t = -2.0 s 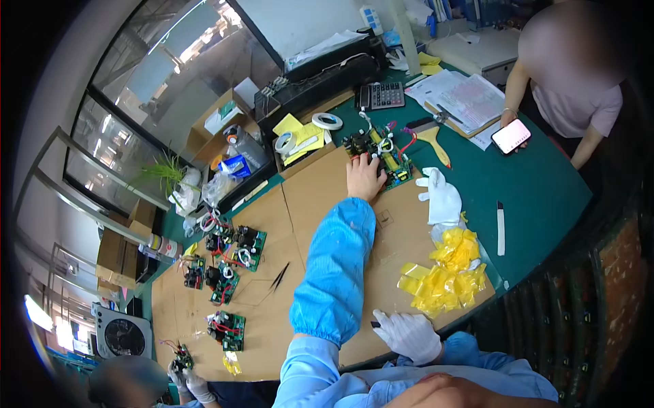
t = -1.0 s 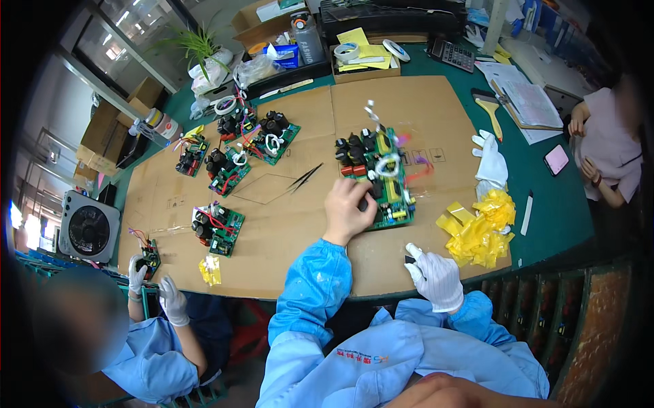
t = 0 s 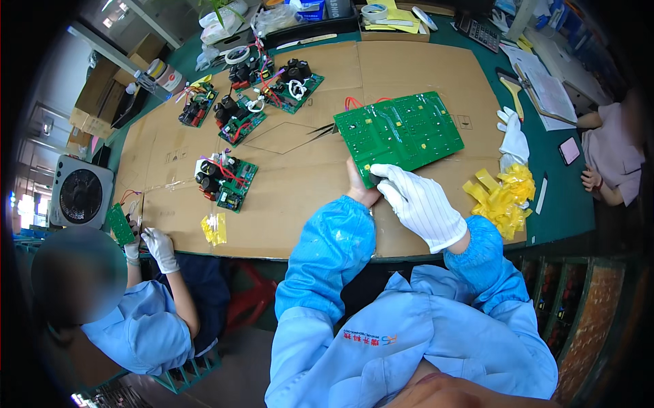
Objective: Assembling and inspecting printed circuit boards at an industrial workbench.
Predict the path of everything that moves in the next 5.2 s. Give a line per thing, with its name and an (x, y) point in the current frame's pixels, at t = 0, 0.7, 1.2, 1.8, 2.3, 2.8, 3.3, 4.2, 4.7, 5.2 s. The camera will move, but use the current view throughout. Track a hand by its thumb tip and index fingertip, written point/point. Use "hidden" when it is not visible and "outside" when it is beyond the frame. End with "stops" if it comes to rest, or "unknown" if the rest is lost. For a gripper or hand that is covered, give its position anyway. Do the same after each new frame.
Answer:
green circuit board with capacitors and wires: (372, 145) (370, 148) (381, 154) (375, 153) (369, 149) (372, 151) (374, 152) (377, 158) (375, 154) (370, 152)
green circuit board with capacitors and wires: (429, 128) (419, 119) (427, 124) (425, 123) (420, 120) (424, 117) (426, 115) (426, 113) (419, 120) (415, 120)
left hand: (355, 146)/(383, 143) (358, 148)/(381, 137) (365, 148)/(388, 136) (360, 149)/(381, 138) (357, 145)/(377, 132) (359, 147)/(381, 134) (358, 144)/(385, 133) (358, 145)/(384, 135) (359, 146)/(380, 133) (357, 144)/(380, 129)
right hand: (385, 189)/(380, 167) (389, 191)/(381, 171) (442, 166)/(438, 149) (432, 168)/(430, 149) (430, 157)/(427, 145) (414, 144)/(408, 127) (414, 143)/(407, 124) (413, 138)/(406, 116) (434, 126)/(430, 109) (429, 124)/(427, 106)

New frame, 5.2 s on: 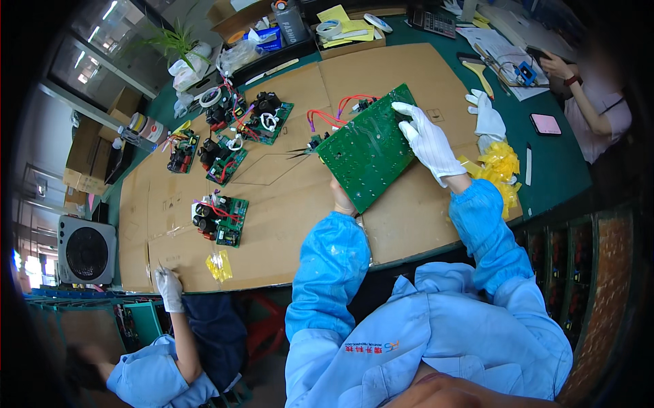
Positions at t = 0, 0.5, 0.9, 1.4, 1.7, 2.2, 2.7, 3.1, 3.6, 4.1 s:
green circuit board with capacitors and wires: (353, 165) (350, 164) (349, 163) (347, 162) (363, 175) (376, 224) (335, 217) (333, 212) (336, 218) (336, 218)
green circuit board with capacitors and wires: (388, 124) (390, 124) (392, 124) (394, 124) (384, 117) (388, 173) (380, 191) (387, 195) stops
small black blade: hidden hidden hidden hidden hidden hidden hidden (435, 154) (425, 226) (414, 240)
right hand: (402, 126)/(396, 109) (424, 116)/(419, 101) (416, 123)/(411, 106) (443, 125)/(434, 113) (509, 188)/(505, 170) (483, 190)/(481, 167) (420, 193)/(412, 170) (421, 182)/(405, 174) (427, 226)/(410, 209) (418, 233)/(403, 210)

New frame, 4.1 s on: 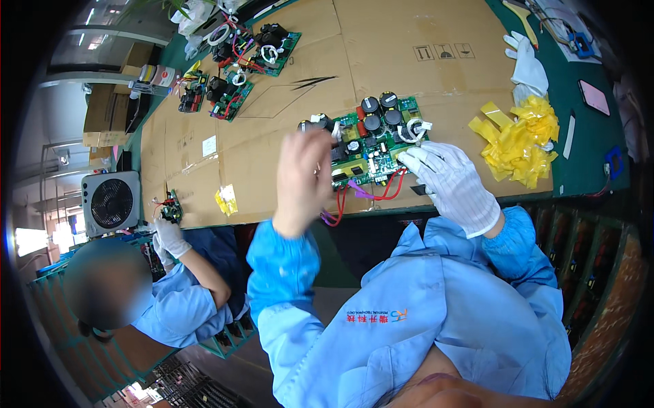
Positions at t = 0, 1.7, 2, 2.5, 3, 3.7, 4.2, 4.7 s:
green circuit board with capacitors and wires: (335, 155) (306, 129) (326, 129) (306, 123) (305, 121) (304, 162) (354, 169) (353, 172)
green circuit board with capacitors and wires: (391, 133) (359, 107) (370, 122) (355, 112) (344, 95) (411, 37) (402, 37) (402, 37)
small black blade: (419, 190) hidden hidden hidden hidden hidden hidden (402, 195)
left hand: (327, 152)/(333, 141) (342, 123)/(336, 104) (325, 111)/(321, 102) (305, 78)/(296, 82) (298, 66)/(283, 79) (337, 147)/(325, 129) (394, 202)/(388, 186) (389, 206)/(387, 190)
right hand: (426, 182)/(409, 154) (380, 126)/(365, 100) (348, 104)/(352, 84) (327, 65)/(331, 55) (306, 56)/(311, 49) outside (416, 153)/(410, 131) (415, 204)/(400, 180)

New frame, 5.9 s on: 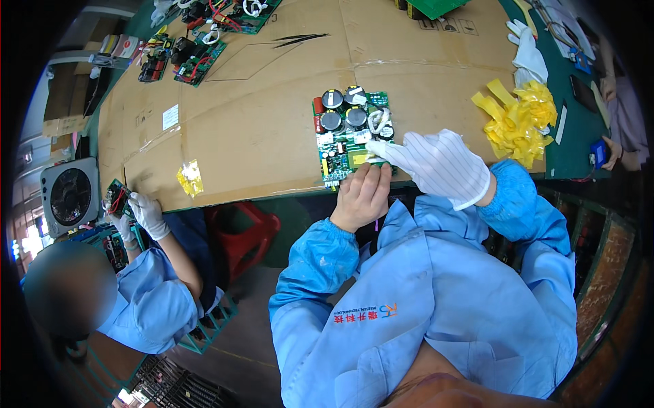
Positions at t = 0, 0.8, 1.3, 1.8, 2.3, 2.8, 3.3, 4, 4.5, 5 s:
small black blade: hidden (433, 144) (396, 150) (411, 139) (428, 128) (445, 115) (369, 91) (398, 124) (394, 127) (420, 129)
left hand: (379, 184)/(386, 164) (386, 122)/(364, 71) (378, 99)/(360, 93) (378, 98)/(356, 95) (375, 99)/(356, 93) (378, 183)/(391, 164) (386, 177)/(389, 172) (390, 174)/(387, 171) (390, 175)/(384, 171) (391, 181)/(388, 178)
right hand: (411, 164)/(379, 142) (448, 157)/(447, 137) (413, 158)/(404, 143) (420, 159)/(387, 142) (519, 128)/(514, 106) (451, 127)/(450, 92) (373, 106)/(376, 87) (403, 133)/(390, 116) (403, 135)/(388, 118) (417, 118)/(398, 97)

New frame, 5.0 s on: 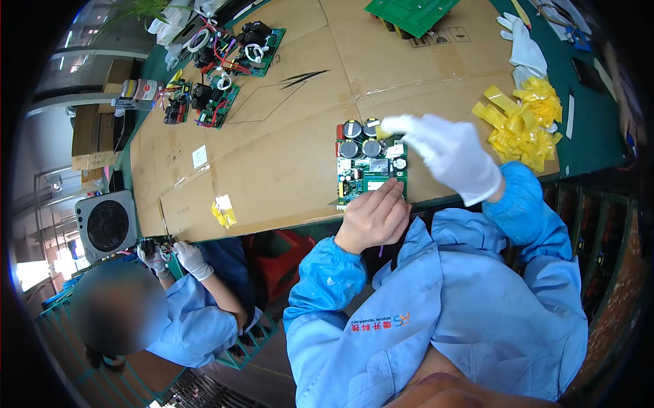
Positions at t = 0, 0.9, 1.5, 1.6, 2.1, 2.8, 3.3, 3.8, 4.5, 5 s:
green circuit board with capacitors and wires: (371, 161) (373, 167) (175, 144) (176, 160) stops
green circuit board with capacitors and wires: (412, 13) (412, 13) (412, 13) (412, 13) (412, 13) (407, 8) (344, 39) (310, 154) (372, 139) (405, 124)
small black blade: (425, 149) (473, 150) (461, 155) (456, 156) (450, 152) (445, 156) (452, 148) (411, 168) hidden hidden
left hand: (402, 202)/(398, 200) (375, 161)/(382, 123) (158, 156)/(158, 161) (159, 172)/(159, 185) (178, 80)/(154, 82) (424, 31)/outside (371, 36)/(307, 25) (297, 151)/(281, 130) (407, 176)/(309, 129) (425, 191)/(341, 142)
right hand: (416, 141)/(394, 125) (473, 157)/(472, 132) (460, 161)/(463, 133) (453, 166)/(457, 138) (449, 161)/(458, 138) (445, 164)/(456, 139) (451, 156)/(457, 125) (412, 181)/(409, 139) (450, 139)/(400, 138) (437, 106)/(407, 101)

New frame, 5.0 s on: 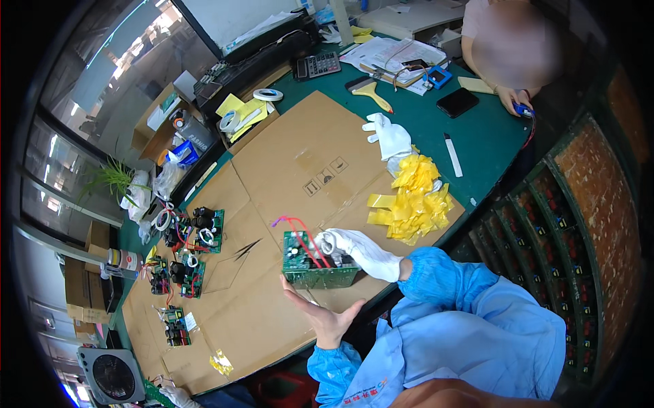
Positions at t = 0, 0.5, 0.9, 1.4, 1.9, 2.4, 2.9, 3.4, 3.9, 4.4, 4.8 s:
green circuit board with capacitors and wires: (319, 261) (308, 292) (345, 294) (347, 284) (337, 270) stops
small black blade: hidden (282, 249) (315, 263) hidden hidden hidden hidden (367, 219) (395, 209) (383, 262) (377, 265)
left hand: (361, 298)/(280, 290) (278, 315)/(280, 295) (339, 293)/(321, 278) (379, 297)/(367, 281) (340, 307)/(336, 287) (352, 320)/(349, 301) (344, 318)/(340, 302) (354, 325)/(341, 305) (358, 345)/(347, 340) (370, 296)/(352, 276) (371, 290)/(356, 272)
right hand: (330, 240)/(315, 244) (288, 260)/(286, 257) (327, 277)/(310, 268) (329, 258)/(317, 248) (351, 278)/(342, 256) (342, 283)/(330, 252) (362, 266)/(350, 247) (359, 241)/(359, 243) (389, 224)/(376, 224) (392, 267)/(381, 253) (391, 270)/(378, 256)

